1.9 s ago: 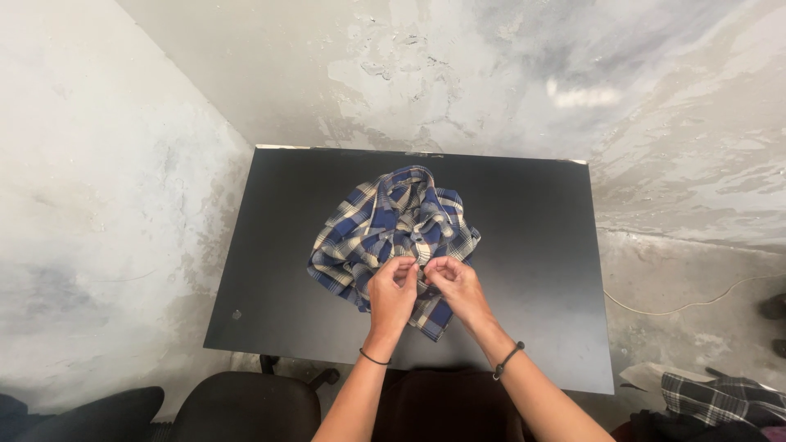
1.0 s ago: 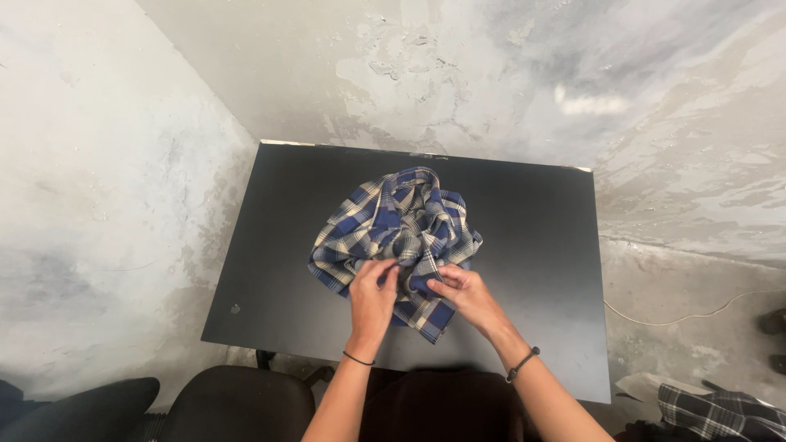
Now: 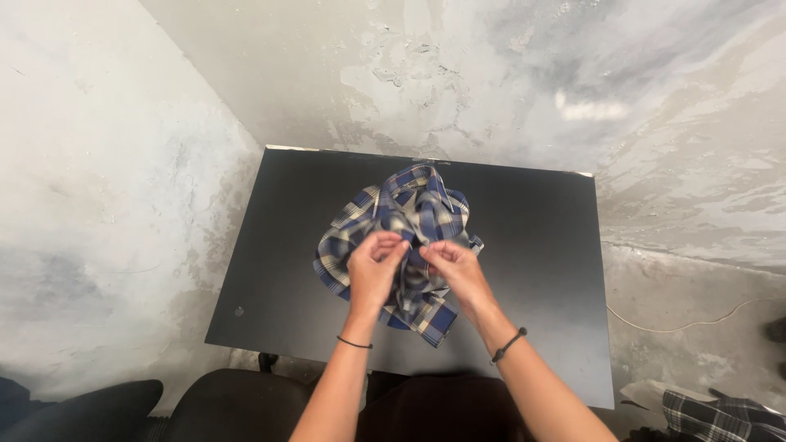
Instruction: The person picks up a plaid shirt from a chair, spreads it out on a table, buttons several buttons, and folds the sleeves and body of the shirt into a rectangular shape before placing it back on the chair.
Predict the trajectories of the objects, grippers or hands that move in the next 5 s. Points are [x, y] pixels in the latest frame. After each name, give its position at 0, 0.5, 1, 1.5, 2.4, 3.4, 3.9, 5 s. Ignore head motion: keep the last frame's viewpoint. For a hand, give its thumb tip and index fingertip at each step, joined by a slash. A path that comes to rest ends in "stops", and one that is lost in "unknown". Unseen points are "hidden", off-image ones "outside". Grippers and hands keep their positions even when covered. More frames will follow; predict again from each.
blue and cream plaid shirt: [402, 243] [398, 243] [397, 244] [397, 245] [396, 245] [399, 242] [397, 242] [393, 230]
left hand: [407, 243]/[400, 237] [409, 259]/[405, 261] [409, 262]/[407, 263] [407, 257]/[407, 261] [408, 261]/[408, 257] [408, 259]/[415, 256] [409, 273]/[409, 261] [404, 238]/[404, 238]
right hand: [422, 249]/[420, 252] [420, 262]/[417, 261] [418, 266]/[418, 264] [420, 269]/[415, 261] [418, 268]/[418, 260] [420, 280]/[427, 274] [424, 270]/[422, 255] [413, 240]/[417, 239]

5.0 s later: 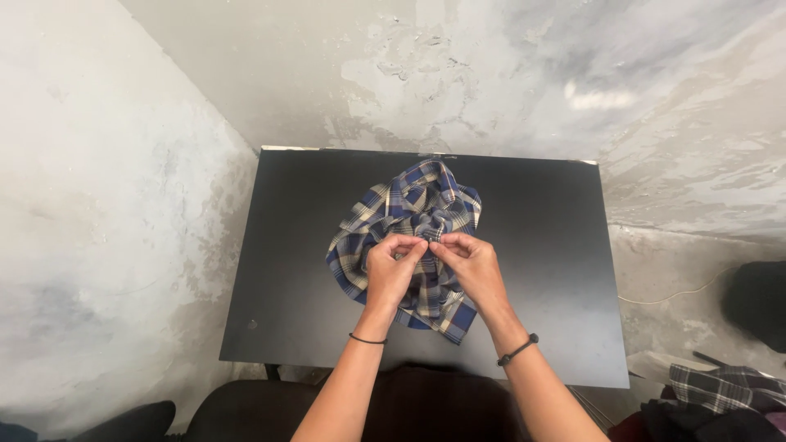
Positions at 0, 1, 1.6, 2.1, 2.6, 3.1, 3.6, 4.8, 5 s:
left hand: [424, 244]/[424, 244] [408, 243]/[412, 238] [410, 249]/[409, 247] [408, 250]/[398, 239] [405, 253]/[402, 243] [401, 225]/[391, 218] [412, 247]/[411, 245] [420, 253]/[419, 240] [420, 251]/[420, 241]
right hand: [434, 246]/[436, 243] [420, 246]/[422, 243] [422, 251]/[419, 248] [428, 256]/[429, 247] [425, 264]/[430, 263] [445, 230]/[442, 232] [423, 246]/[417, 247] [429, 250]/[424, 246] [429, 250]/[426, 246]

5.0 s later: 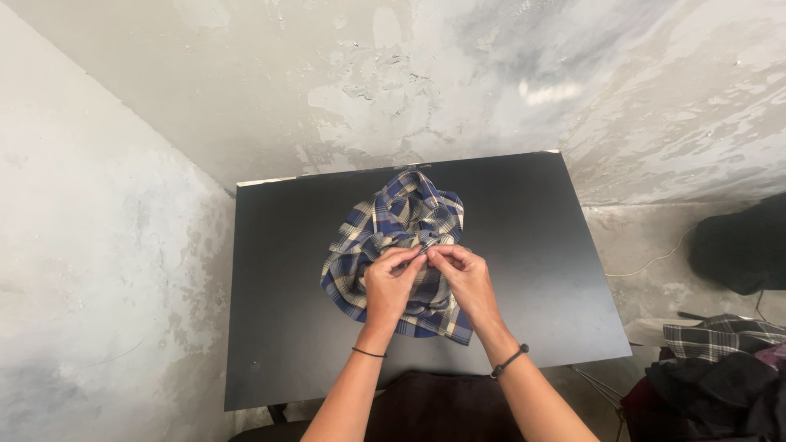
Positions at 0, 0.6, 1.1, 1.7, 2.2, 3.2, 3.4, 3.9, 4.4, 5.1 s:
blue and cream plaid shirt: [398, 242] [401, 243] [402, 242] [402, 252] [405, 253] [453, 283] [449, 247] [418, 235] [415, 247] [423, 252]
left hand: [423, 257]/[421, 247] [418, 257]/[420, 253] [425, 254]/[424, 253] [457, 306]/[448, 311] [424, 307]/[434, 300] [416, 246]/[413, 239] [399, 196]/[385, 182] [376, 253]/[360, 248] [375, 279]/[349, 259] [373, 234]/[360, 226]
right hand: [431, 255]/[427, 251] [430, 260]/[428, 258] [436, 261]/[432, 261] [459, 244]/[442, 252] [474, 228]/[453, 230] [483, 247]/[487, 251] [513, 201]/[519, 173] [474, 244]/[472, 232] [461, 257]/[476, 218] [461, 217]/[468, 211]

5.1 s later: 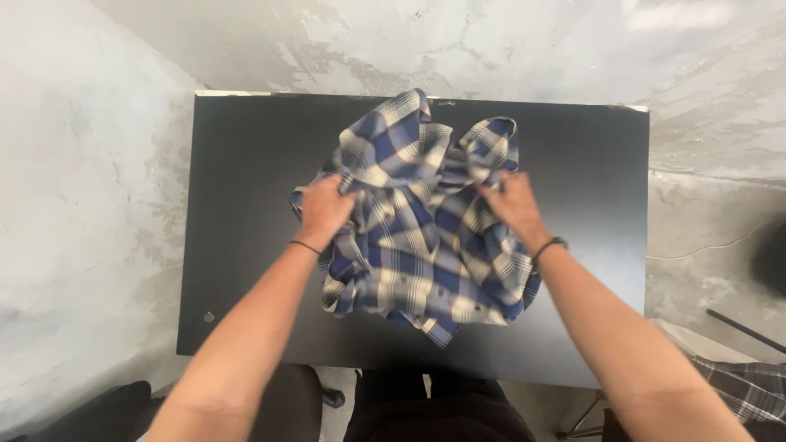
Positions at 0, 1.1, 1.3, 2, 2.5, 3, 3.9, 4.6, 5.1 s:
blue and cream plaid shirt: [420, 221] [419, 202] [420, 209] [421, 206] [418, 213] [435, 196] [423, 220] [425, 252] [430, 256]
left hand: [359, 191]/[345, 178] [340, 294]/[339, 266] [363, 301]/[351, 272] [358, 294]/[353, 278] [265, 225]/[272, 230] [300, 296]/[299, 277] [381, 286]/[369, 252] [368, 167]/[391, 173] [371, 217]/[388, 209]
right hand: [478, 182]/[489, 174] [499, 277]/[503, 266] [482, 276]/[492, 253] [407, 264]/[412, 240] [622, 190]/[612, 195] [629, 249]/[637, 245] [417, 140]/[433, 109] [394, 214]/[385, 194] [398, 182]/[410, 183]

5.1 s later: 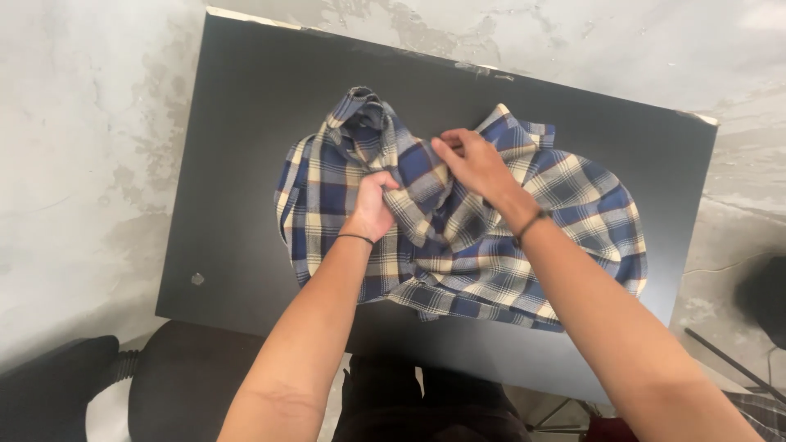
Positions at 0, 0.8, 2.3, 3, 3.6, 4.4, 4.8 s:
blue and cream plaid shirt: [452, 231] [454, 226] [434, 206] [449, 207] [463, 187] [458, 208] [456, 205]
left hand: [395, 180]/[413, 174] [414, 223]/[400, 203] [350, 169]/[329, 160] [318, 172]/[312, 167] [276, 38]/[286, 43] [308, 161]/[325, 149] [356, 148]/[334, 155]
right hand: [434, 146]/[443, 150] [415, 168]/[412, 166] [402, 117]/[395, 97] [660, 183]/[656, 169] [687, 158]/[676, 136] [711, 200]/[695, 186] [702, 117]/[691, 108]

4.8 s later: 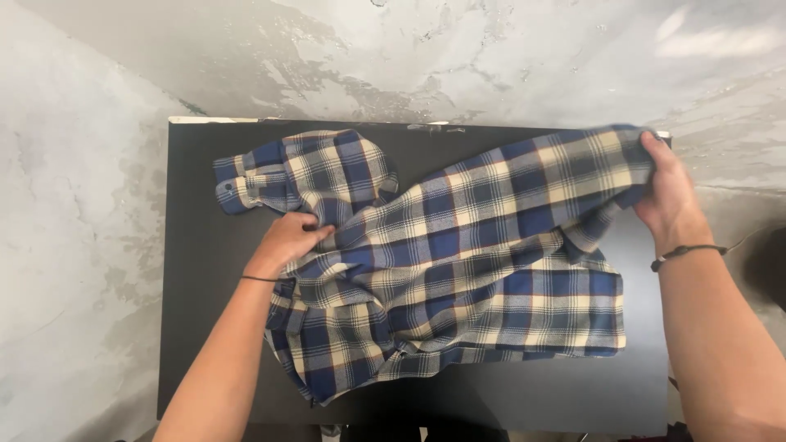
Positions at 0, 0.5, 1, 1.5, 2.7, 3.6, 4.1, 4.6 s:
blue and cream plaid shirt: [436, 260] [439, 247] [452, 251] [451, 275] [461, 300] [455, 274] [447, 273] [440, 268]
left hand: [330, 224]/[312, 232] [293, 166]/[257, 134] [420, 350]/[399, 271] [402, 324]/[351, 281] [357, 225]/[353, 189] [356, 174]/[349, 153] [411, 291]/[366, 239] [477, 265]/[463, 223]
right hand: [649, 138]/[638, 128] [654, 160]/[678, 136] [503, 291]/[521, 250] [552, 354]/[599, 312] [549, 204]/[555, 181] [567, 144]/[582, 122] [522, 255]/[540, 219] [600, 204]/[621, 190]

